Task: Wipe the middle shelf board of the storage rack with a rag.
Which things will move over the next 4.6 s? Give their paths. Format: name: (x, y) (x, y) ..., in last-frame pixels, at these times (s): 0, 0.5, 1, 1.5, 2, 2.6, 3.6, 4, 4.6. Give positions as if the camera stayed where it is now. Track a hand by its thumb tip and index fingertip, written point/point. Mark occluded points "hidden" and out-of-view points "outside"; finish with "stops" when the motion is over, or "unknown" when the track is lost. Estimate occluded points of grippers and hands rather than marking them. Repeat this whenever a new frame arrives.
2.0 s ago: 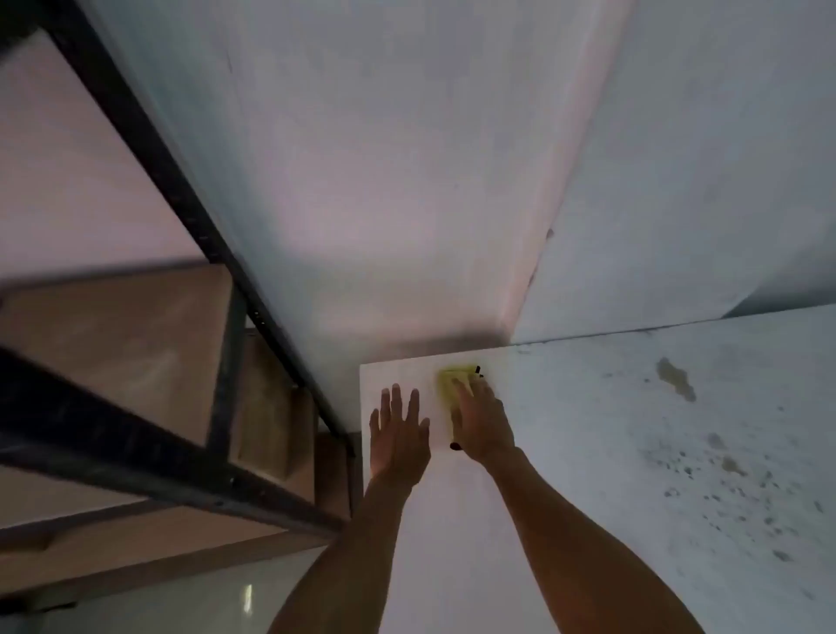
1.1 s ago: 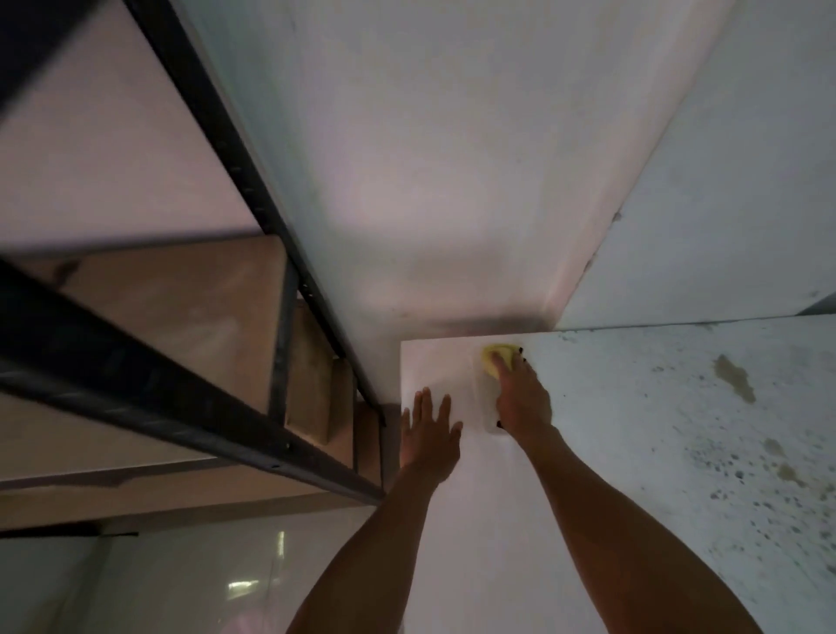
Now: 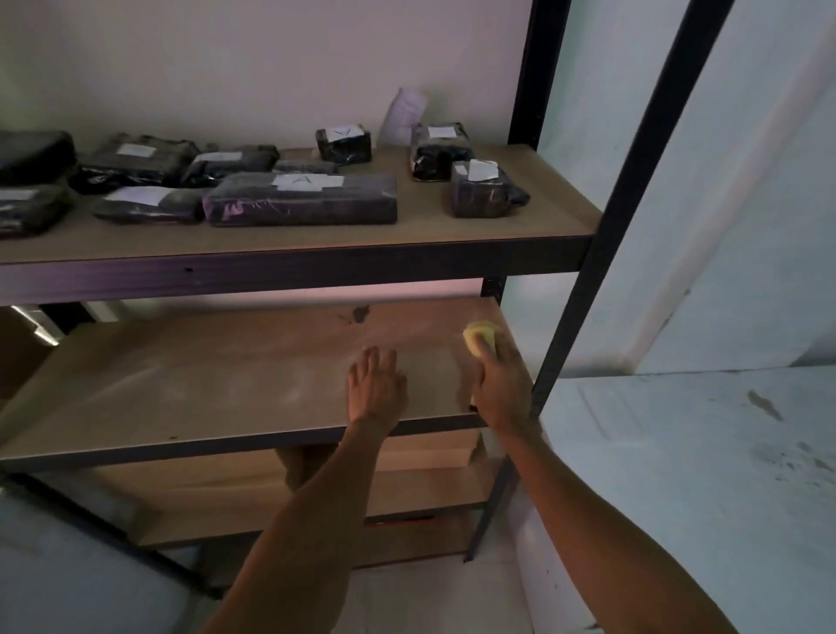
yellow cleaning rag: (479, 339) (481, 339) (503, 355) (460, 365) (417, 382) (431, 346) (484, 331) (477, 322) (425, 329)
left hand: (402, 374)/(393, 353) (382, 373)/(374, 352) (381, 372)/(373, 354) (380, 372)/(374, 353) (379, 373)/(373, 352) stops
right hand: (480, 361)/(481, 337) (479, 359)/(475, 340) (490, 378)/(497, 360) (447, 383)/(451, 379) (429, 401)/(414, 380) (443, 360)/(437, 342) (482, 353)/(478, 329) (476, 349)/(472, 325) (441, 347)/(430, 326)

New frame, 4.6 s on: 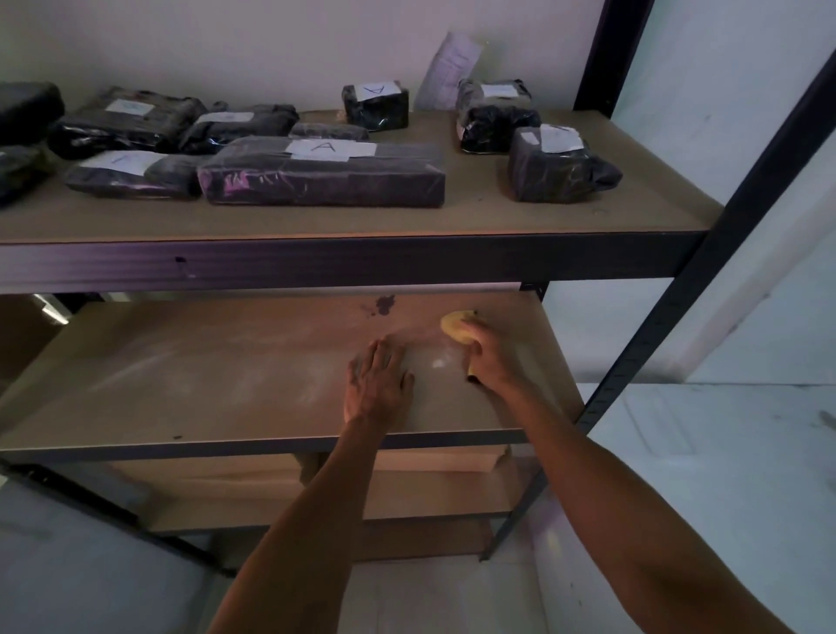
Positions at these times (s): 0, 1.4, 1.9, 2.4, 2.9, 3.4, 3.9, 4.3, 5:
yellow cleaning rag: (458, 327) (455, 299) (461, 303) (461, 327) (443, 341) (455, 348) (486, 353) (433, 345) (397, 394)
left hand: (411, 373)/(405, 346) (411, 369)/(404, 340) (410, 370)/(404, 341) (409, 373)/(406, 342) (406, 373)/(402, 344) (381, 382)/(376, 355) (365, 380)/(360, 353) stops
right hand: (476, 349)/(465, 324) (467, 313)/(453, 293) (470, 330)/(457, 308) (458, 349)/(451, 329) (442, 365)/(438, 343) (457, 367)/(461, 344) (469, 374)/(484, 359) (435, 364)/(438, 342) (411, 420)/(398, 393)

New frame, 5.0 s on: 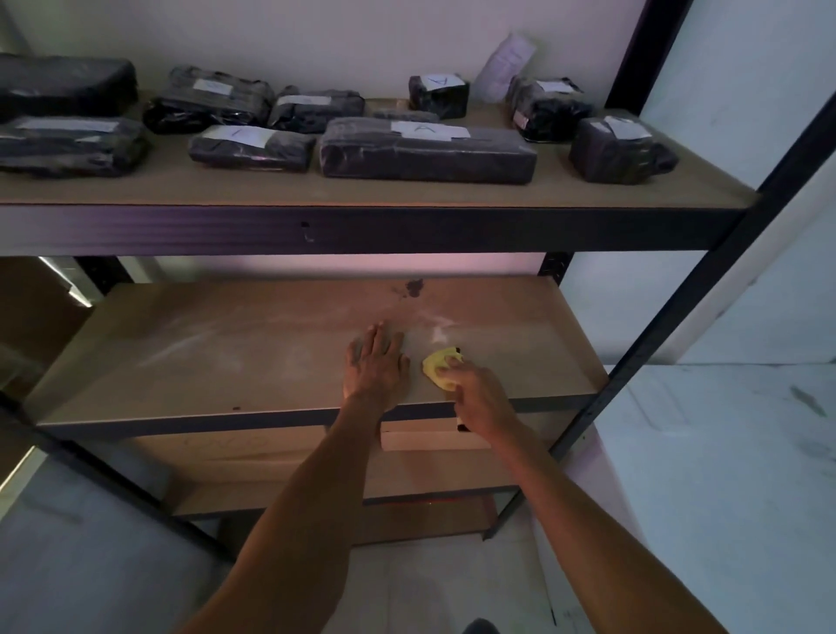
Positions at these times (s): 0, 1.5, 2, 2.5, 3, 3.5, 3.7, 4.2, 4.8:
yellow cleaning rag: (441, 367) (434, 317) (426, 323) (466, 324) (485, 338) (421, 374) (404, 359) (397, 347) (423, 333)
left hand: (404, 353)/(399, 330) (399, 351)/(395, 328) (386, 353)/(382, 328) (385, 353)/(379, 326) (382, 355)/(378, 330) (374, 356)/(371, 331) stops
right hand: (457, 391)/(442, 366) (432, 342)/(425, 321) (436, 341)/(432, 318) (460, 344)/(466, 325) (471, 357)/(483, 345) (438, 392)/(422, 363) (412, 380)/(403, 359) (404, 369)/(396, 350) (428, 354)/(425, 333)

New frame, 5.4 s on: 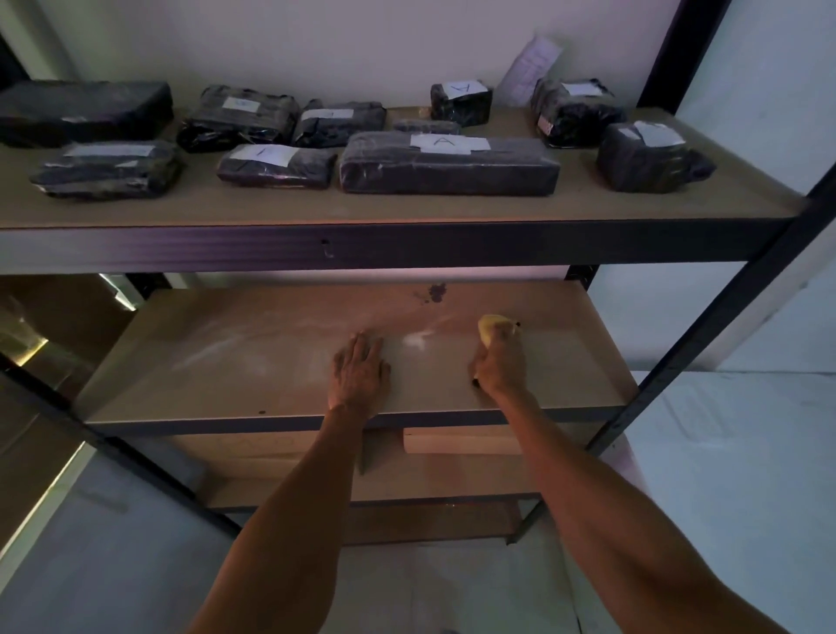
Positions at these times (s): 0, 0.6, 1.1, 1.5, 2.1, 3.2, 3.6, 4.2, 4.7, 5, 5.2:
yellow cleaning rag: (496, 329) (422, 343) (417, 345) (406, 350) (465, 327) (433, 298) (404, 297) (434, 285) (412, 289) (451, 294) (398, 311)
right hand: (487, 350)/(494, 332) (409, 368)/(416, 348) (404, 367)/(416, 346) (402, 371)/(407, 347) (459, 353)/(469, 327) (447, 317)/(441, 292) (419, 314)/(410, 294) (439, 303)/(435, 283) (415, 316)/(409, 291) (454, 315)/(448, 291) (414, 335)/(398, 314)

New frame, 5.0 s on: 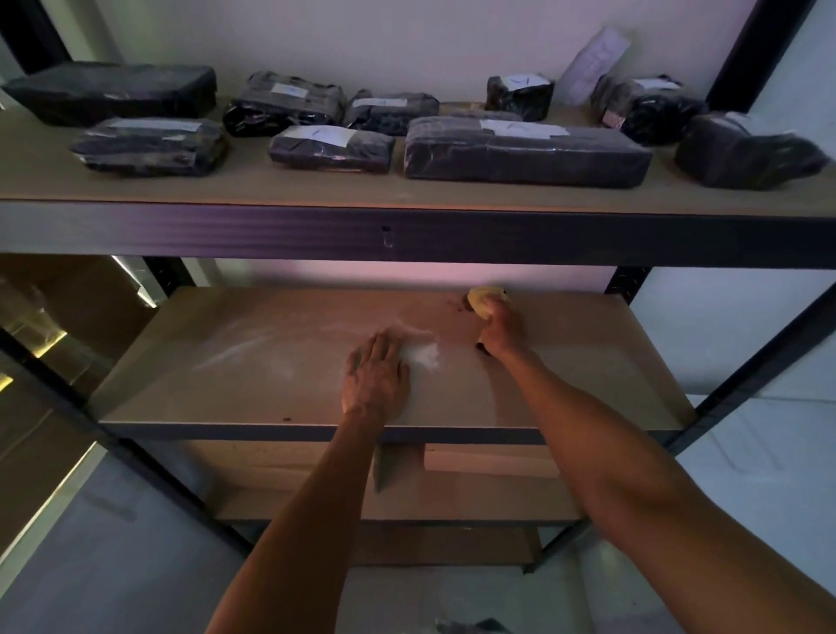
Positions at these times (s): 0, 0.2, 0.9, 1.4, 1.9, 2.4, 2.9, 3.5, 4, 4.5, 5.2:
yellow cleaning rag: (486, 302) (431, 318) (461, 313) (434, 326) (422, 330) (455, 338) (507, 328) (594, 358) (603, 370) (539, 363) (453, 365)
left hand: (403, 361)/(399, 333) (403, 363)/(398, 335) (395, 370)/(387, 347) (395, 370)/(387, 348) (395, 370)/(386, 348) (395, 374)/(387, 357) stops
right hand: (489, 325)/(482, 299) (446, 344)/(430, 321) (469, 339)/(460, 314) (438, 355)/(428, 331) (432, 356)/(422, 332) (471, 357)/(460, 329) (509, 353)/(505, 326) (588, 384)/(590, 369) (594, 394)/(596, 383) (534, 385)/(538, 372) (465, 383)/(462, 354)

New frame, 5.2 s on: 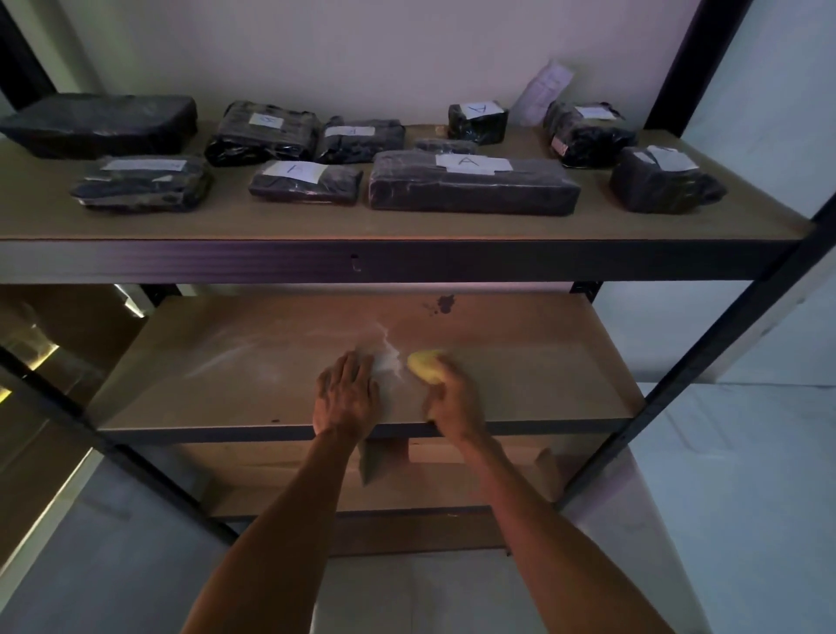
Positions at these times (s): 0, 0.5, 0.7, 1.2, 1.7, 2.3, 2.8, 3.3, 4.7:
yellow cleaning rag: (427, 366) (471, 336) (490, 331) (489, 304) (426, 303) (357, 315) (380, 306) (446, 320) (398, 358)
left hand: (375, 379)/(368, 355) (375, 378)/(367, 353) (375, 378)/(367, 352) (375, 377)/(367, 352) (374, 377)/(368, 352) (373, 378)/(367, 350) (372, 378)/(368, 349) (340, 378)/(337, 354) (284, 373)/(287, 350)
right hand: (438, 382)/(435, 355) (470, 357)/(470, 333) (486, 360)/(484, 336) (483, 329)/(489, 307) (427, 323)/(420, 306) (372, 328)/(359, 310) (399, 323)/(386, 301) (449, 348)/(449, 319) (384, 377)/(405, 363)

